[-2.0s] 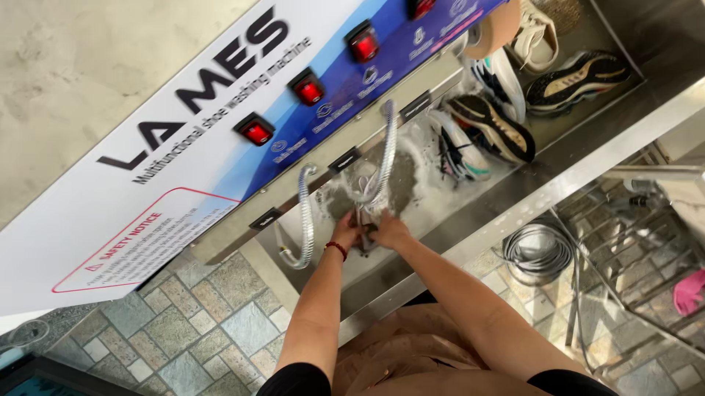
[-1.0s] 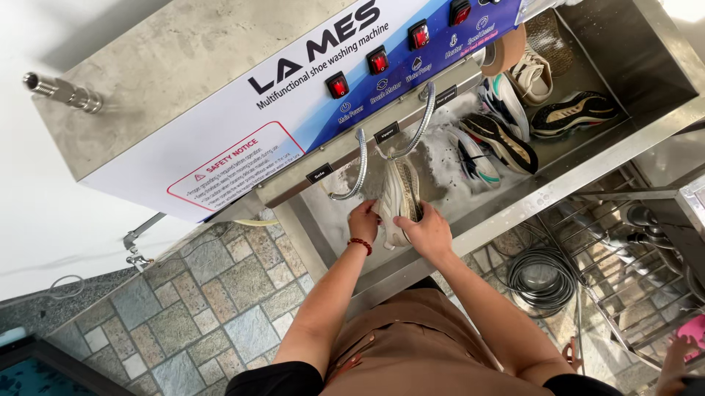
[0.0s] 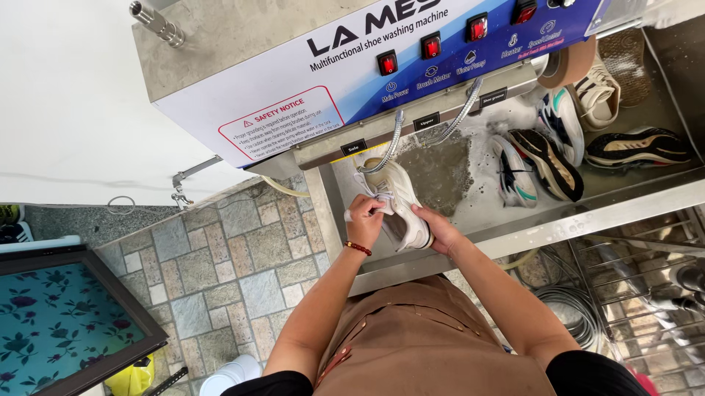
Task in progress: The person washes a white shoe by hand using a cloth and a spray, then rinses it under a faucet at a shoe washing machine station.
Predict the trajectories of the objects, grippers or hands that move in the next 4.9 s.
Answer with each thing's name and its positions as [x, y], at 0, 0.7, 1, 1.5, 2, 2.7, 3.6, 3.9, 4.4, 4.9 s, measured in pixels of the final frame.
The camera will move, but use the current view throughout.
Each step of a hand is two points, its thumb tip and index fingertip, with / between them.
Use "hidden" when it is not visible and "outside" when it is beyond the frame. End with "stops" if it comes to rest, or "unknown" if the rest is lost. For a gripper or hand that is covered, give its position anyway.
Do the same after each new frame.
white sneaker with tan sole: [398, 205] [383, 191] [402, 203] [381, 218] [405, 213] [408, 231] [384, 203] [387, 204] [376, 195] [373, 192]
left hand: [379, 209]/[382, 203] [387, 213]/[386, 212] [377, 218]/[374, 215] [380, 222]/[381, 202] [384, 226]/[387, 188] [392, 229]/[401, 212] [353, 165]/[373, 162] [357, 166]/[368, 165] [343, 157]/[356, 157] [340, 152]/[354, 151]
right hand: [415, 206]/[402, 206] [404, 217]/[396, 209] [420, 215]/[418, 208] [401, 222]/[396, 217] [437, 214]/[418, 209] [412, 215]/[398, 204] [397, 190]/[379, 180] [409, 189]/[387, 180] [404, 176]/[375, 169] [385, 170]/[365, 168]

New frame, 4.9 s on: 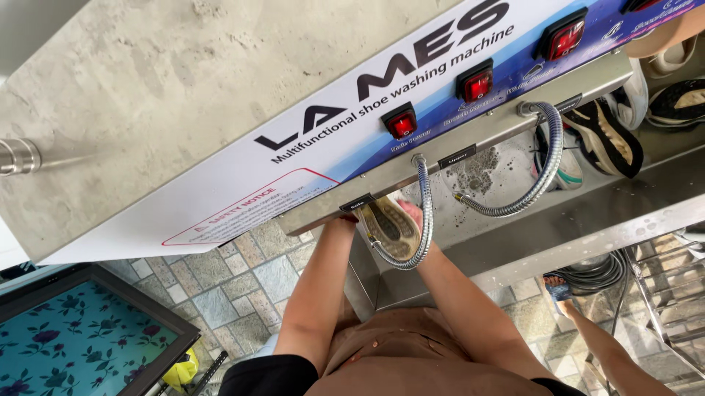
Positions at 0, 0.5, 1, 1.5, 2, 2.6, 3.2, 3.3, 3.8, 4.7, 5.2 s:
white sneaker with tan sole: [386, 220] [386, 217] [388, 225] [388, 236] [382, 232] [385, 242] [378, 209] [380, 210] [394, 253] [373, 236] [373, 209]
left hand: [335, 164]/[352, 159] [343, 160]/[362, 152] [337, 169]/[364, 160] [340, 179]/[359, 176] [337, 168]/[359, 157] [337, 186]/[359, 186] [338, 144]/[360, 140] [338, 145]/[359, 141] [345, 191]/[374, 183] [332, 182]/[351, 176] [326, 164]/[346, 153]
right hand: [399, 202]/[372, 201] [403, 200]/[379, 202] [401, 210]/[383, 213] [405, 223]/[391, 225] [406, 211]/[392, 214] [415, 227]/[399, 234] [401, 179]/[388, 184] [402, 179]/[389, 183] [422, 237]/[404, 238] [403, 231]/[385, 238] [393, 196]/[374, 200]

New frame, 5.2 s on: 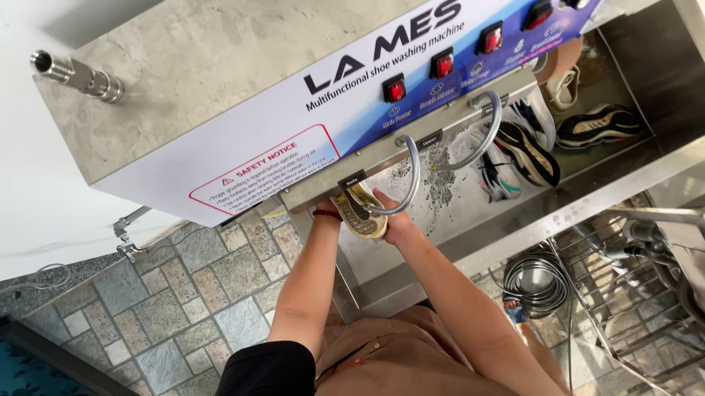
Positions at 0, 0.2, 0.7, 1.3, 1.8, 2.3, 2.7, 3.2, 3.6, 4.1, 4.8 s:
white sneaker with tan sole: [358, 207] [357, 206] [359, 205] [365, 230] [364, 214] [362, 203] [356, 204] [355, 204] [359, 218] [364, 220] [366, 222]
left hand: [316, 168]/[334, 160] [313, 160]/[330, 152] [306, 160]/[323, 151] [325, 191]/[342, 186] [324, 180]/[340, 174] [319, 157]/[336, 151] [309, 153]/[327, 146] [307, 154]/[326, 148] [319, 177]/[341, 171] [321, 185]/[343, 181] [324, 183]/[344, 178]
right hand: [377, 192]/[359, 197] [374, 187]/[358, 191] [368, 179]/[358, 182] [384, 222]/[367, 225] [384, 212]/[369, 211] [378, 186]/[364, 188] [368, 180]/[359, 186] [365, 183]/[358, 186] [378, 206]/[363, 210] [388, 218]/[372, 223] [388, 216]/[372, 221]

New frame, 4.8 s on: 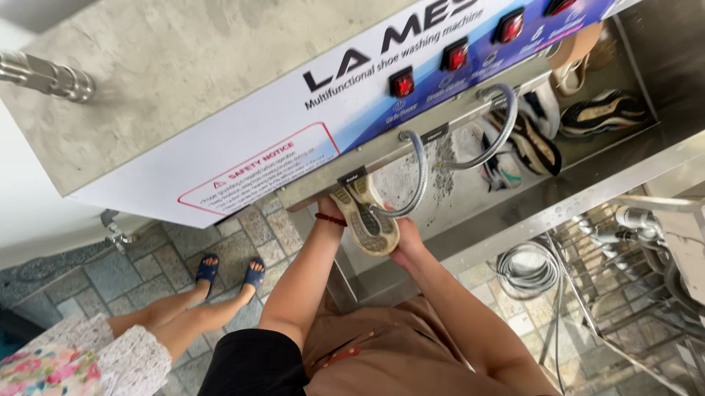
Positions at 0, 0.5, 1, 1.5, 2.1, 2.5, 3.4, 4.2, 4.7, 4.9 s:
white sneaker with tan sole: [366, 212] [367, 226] [357, 204] [357, 224] [355, 225] [361, 231] [357, 200] [356, 207] [370, 230] [405, 252]
left hand: [322, 171]/[343, 165] [324, 180]/[348, 175] [312, 152]/[333, 146] [320, 176]/[345, 173] [319, 178]/[339, 176] [330, 184]/[348, 181] [311, 152]/[328, 143] [308, 152]/[328, 146] [331, 184]/[351, 181] [344, 202]/[367, 192]
right hand: [389, 207]/[372, 212] [395, 222]/[376, 229] [378, 186]/[361, 192] [384, 210]/[367, 212] [377, 221]/[361, 223] [389, 228]/[369, 230] [375, 184]/[359, 188] [371, 185]/[355, 186] [395, 228]/[375, 231] [421, 246]/[410, 254]

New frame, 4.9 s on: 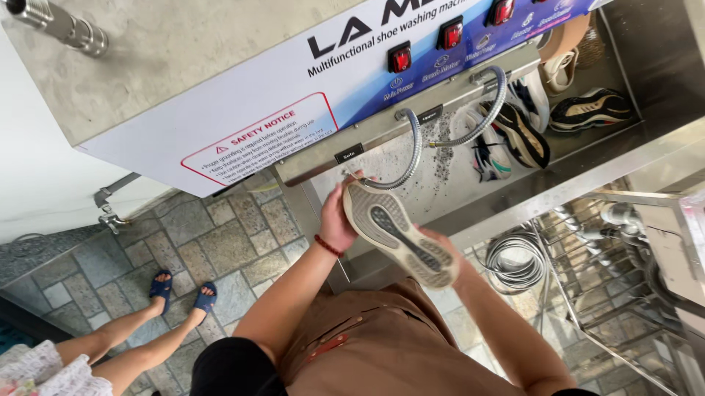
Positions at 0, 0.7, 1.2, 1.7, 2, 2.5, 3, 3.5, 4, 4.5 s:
white sneaker with tan sole: [397, 233] [418, 236] [389, 238] [368, 206] [360, 187] [363, 187] [359, 181] [361, 209] [350, 193] [345, 182]
left hand: [339, 183]/[362, 175] [383, 267]/[384, 220] [342, 206]/[348, 201] [322, 159]/[334, 155] [304, 141]/[316, 133] [308, 145]/[320, 137] [292, 136]/[304, 128] [314, 159]/[326, 155] [303, 144]/[315, 139] [290, 141]/[303, 135]
right hand: [413, 229]/[402, 237] [453, 154]/[404, 171] [388, 209]/[368, 208] [383, 212]/[380, 207] [373, 172]/[352, 173] [388, 161]/[350, 166] [385, 149]/[350, 154] [401, 185]/[380, 177] [386, 170]/[366, 163] [377, 152]/[348, 154]

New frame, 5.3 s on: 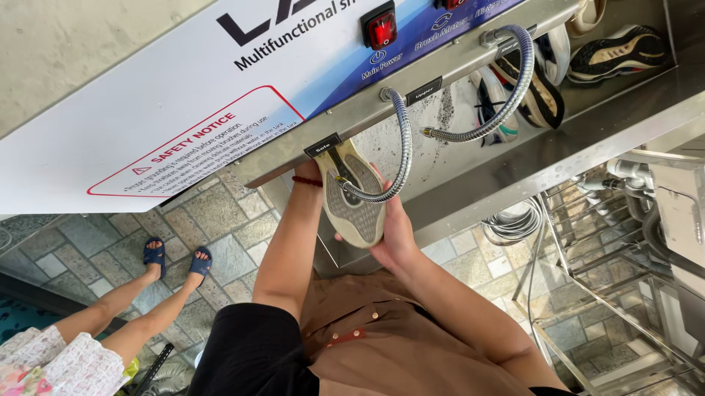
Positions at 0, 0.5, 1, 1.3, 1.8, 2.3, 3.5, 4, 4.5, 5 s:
white sneaker with tan sole: [349, 191] [348, 192] [343, 169] [333, 162] [341, 174] [342, 194] [333, 182] [335, 162] [343, 166] [382, 180]
left hand: [298, 128]/[312, 122] [289, 125]/[305, 115] [277, 108]/[293, 100] [257, 99]/[274, 91] [278, 109]/[294, 103] [286, 131]/[303, 127] [282, 125]/[296, 115] [291, 116]/[306, 109] [297, 126]/[311, 121] [361, 212]/[345, 177]
right hand: [393, 181]/[365, 165] [385, 187]/[352, 176] [376, 162]/[338, 161] [352, 127]/[319, 133] [374, 157]/[330, 158] [380, 193]/[350, 185] [336, 199]/[339, 167] [325, 196]/[333, 158] [342, 204]/[349, 173] [423, 160]/[429, 122]

